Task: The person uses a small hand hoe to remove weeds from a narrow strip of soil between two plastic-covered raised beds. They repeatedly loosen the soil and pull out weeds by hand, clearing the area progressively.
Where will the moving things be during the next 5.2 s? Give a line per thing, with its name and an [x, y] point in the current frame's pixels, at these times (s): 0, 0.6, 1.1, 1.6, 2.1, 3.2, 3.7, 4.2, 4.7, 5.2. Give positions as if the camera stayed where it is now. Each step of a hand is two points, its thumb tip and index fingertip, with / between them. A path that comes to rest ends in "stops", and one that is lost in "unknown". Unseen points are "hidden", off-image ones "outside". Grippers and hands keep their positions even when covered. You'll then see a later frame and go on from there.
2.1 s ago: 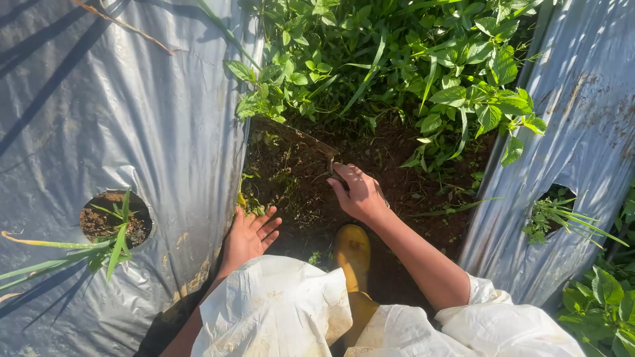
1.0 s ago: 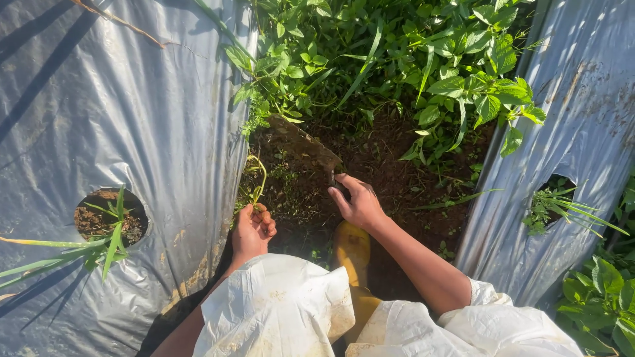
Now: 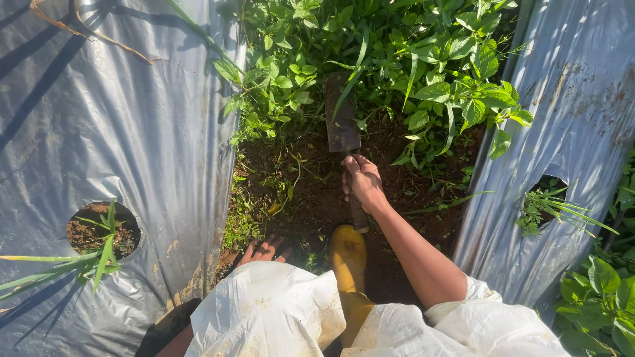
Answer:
flat-bladed hand hoe: [347, 149] [348, 155] [385, 179] [361, 166] [349, 167] [365, 163] [366, 166] [358, 168] [360, 168] [362, 161]
left hand: [286, 275]/[288, 255] [249, 323]/[250, 307] [278, 171]/[275, 146] [289, 108]/[292, 84] [277, 109]/[271, 110] [268, 115]/[262, 117] [272, 114]/[265, 116] [276, 115]/[268, 116] [278, 117]/[270, 117] [279, 121]/[270, 119]
right hand: [347, 157]/[341, 166] [351, 164]/[344, 169] [384, 189]/[376, 190] [362, 175]/[363, 173] [352, 173]/[354, 170] [365, 174]/[368, 174] [364, 177]/[374, 172] [356, 178]/[360, 175] [360, 181]/[364, 176] [360, 169]/[359, 167]

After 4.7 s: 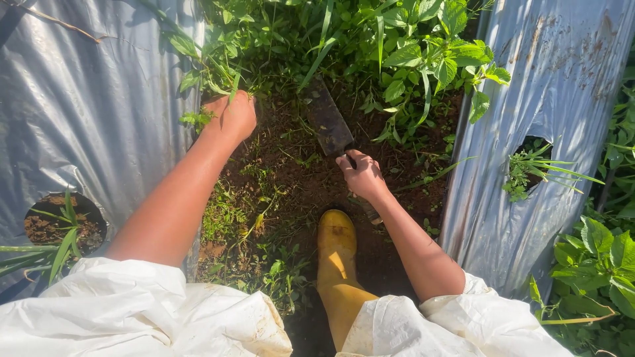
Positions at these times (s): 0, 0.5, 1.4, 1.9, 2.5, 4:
flat-bladed hand hoe: [340, 149] [342, 141] [323, 139] [312, 144] [308, 138] [321, 125]
left hand: [255, 105]/[247, 106] [256, 109]/[247, 109] [253, 115]/[243, 114] [257, 119]/[246, 116] [251, 104]/[245, 113] [249, 108]/[241, 114]
right hand: [341, 161]/[346, 157] [340, 149]/[340, 148] [323, 144]/[327, 142] [317, 152]/[318, 149] [311, 141]/[307, 148] [319, 132]/[319, 132]

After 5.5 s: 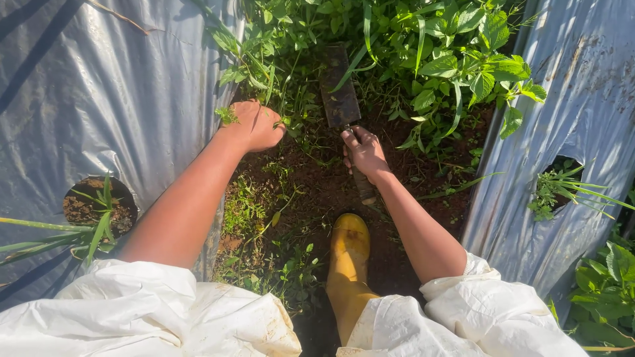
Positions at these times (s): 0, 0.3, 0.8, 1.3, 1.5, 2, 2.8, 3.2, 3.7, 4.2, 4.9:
flat-bladed hand hoe: [345, 124] [346, 125] [346, 121] [339, 130] [332, 140] [343, 136] [347, 120] [339, 121] [346, 117] [340, 119] [333, 118]
leafy green weed clump: [251, 69] [252, 70] [253, 68] [252, 68] [252, 65] [249, 56] [250, 56] [249, 57] [250, 62] stops
left hand: [281, 126]/[268, 131] [283, 127]/[262, 133] [281, 131]/[264, 133] [291, 127]/[280, 119] [293, 124]/[288, 110] [278, 103]/[285, 78] [257, 99]/[263, 98] [266, 98]/[265, 105] [266, 106]/[268, 108] stops
right hand: [346, 133]/[340, 135] [346, 135]/[342, 133] [347, 131]/[344, 130] [343, 146]/[341, 139] [340, 154]/[335, 151] [342, 147]/[344, 153] [344, 127]/[343, 135] [340, 130]/[340, 128] [343, 124]/[345, 123] [341, 130]/[344, 126] [332, 129]/[333, 127]

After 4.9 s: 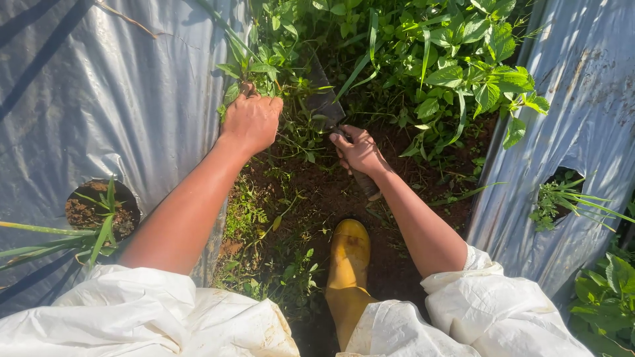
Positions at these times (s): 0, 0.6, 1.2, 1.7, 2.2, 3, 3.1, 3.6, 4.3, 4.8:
flat-bladed hand hoe: [334, 123] [330, 125] [330, 120] [325, 119] [336, 107] [335, 105] [328, 111] [334, 116] [340, 113] [336, 123]
left hand: [271, 113]/[272, 114] [272, 112]/[271, 115] [274, 115]/[273, 119] [279, 112]/[275, 112] [276, 107]/[274, 116] [280, 114]/[281, 121] [279, 114]/[278, 120] [266, 105]/[270, 110] [272, 119]/[274, 128] [275, 128]/[276, 125]
right hand: [333, 134]/[334, 132] [330, 138]/[328, 137] [329, 136]/[325, 137] [328, 138]/[327, 136] [337, 118]/[337, 118] [336, 116]/[343, 114] [334, 125]/[340, 121] [338, 137]/[342, 138] [347, 131]/[352, 137] [348, 142]/[349, 143]

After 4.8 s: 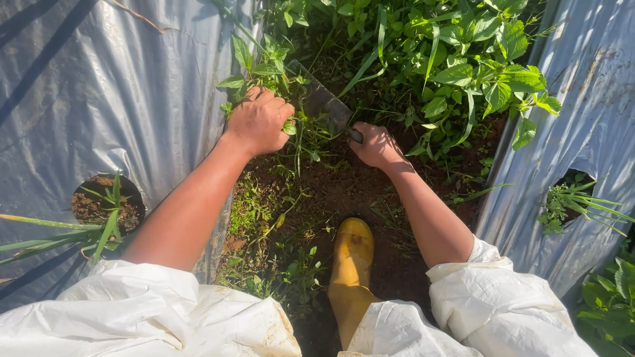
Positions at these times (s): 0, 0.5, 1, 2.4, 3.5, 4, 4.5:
flat-bladed hand hoe: [342, 121] [338, 130] [349, 106] [330, 123] [337, 126] [333, 138] [337, 136]
right hand: [354, 140]/[355, 142] [352, 148]/[354, 148] [351, 122]/[356, 126] [340, 144]/[342, 146] [348, 147]/[349, 137] [345, 158]/[343, 147] [348, 157]/[349, 150]

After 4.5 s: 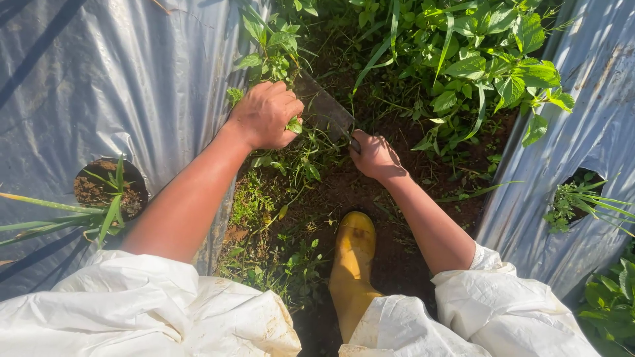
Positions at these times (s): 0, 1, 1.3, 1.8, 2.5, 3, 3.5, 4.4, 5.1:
flat-bladed hand hoe: [342, 129] [349, 121] [354, 122] [356, 126] [362, 125] [363, 129] [354, 135] [342, 109] [329, 121]
leafy green weed clump: [272, 51] [273, 48] [273, 48] [273, 48] [273, 48] [273, 48] [273, 48] [276, 40] [277, 80]
left hand: [292, 121]/[288, 121] [291, 160]/[290, 153] [283, 156]/[283, 161] [280, 176]/[273, 178] [287, 133]/[277, 113] [278, 138]/[277, 141] [287, 175]/[280, 177] [256, 65]/[260, 70] [278, 148]/[274, 158]
right hand: [352, 150]/[354, 144] [354, 142]/[360, 136] [359, 141]/[364, 140] [368, 143]/[369, 142] [366, 145]/[370, 145] [371, 148]/[374, 148] [365, 153]/[367, 149] [347, 130]/[356, 131] [336, 140]/[342, 141]

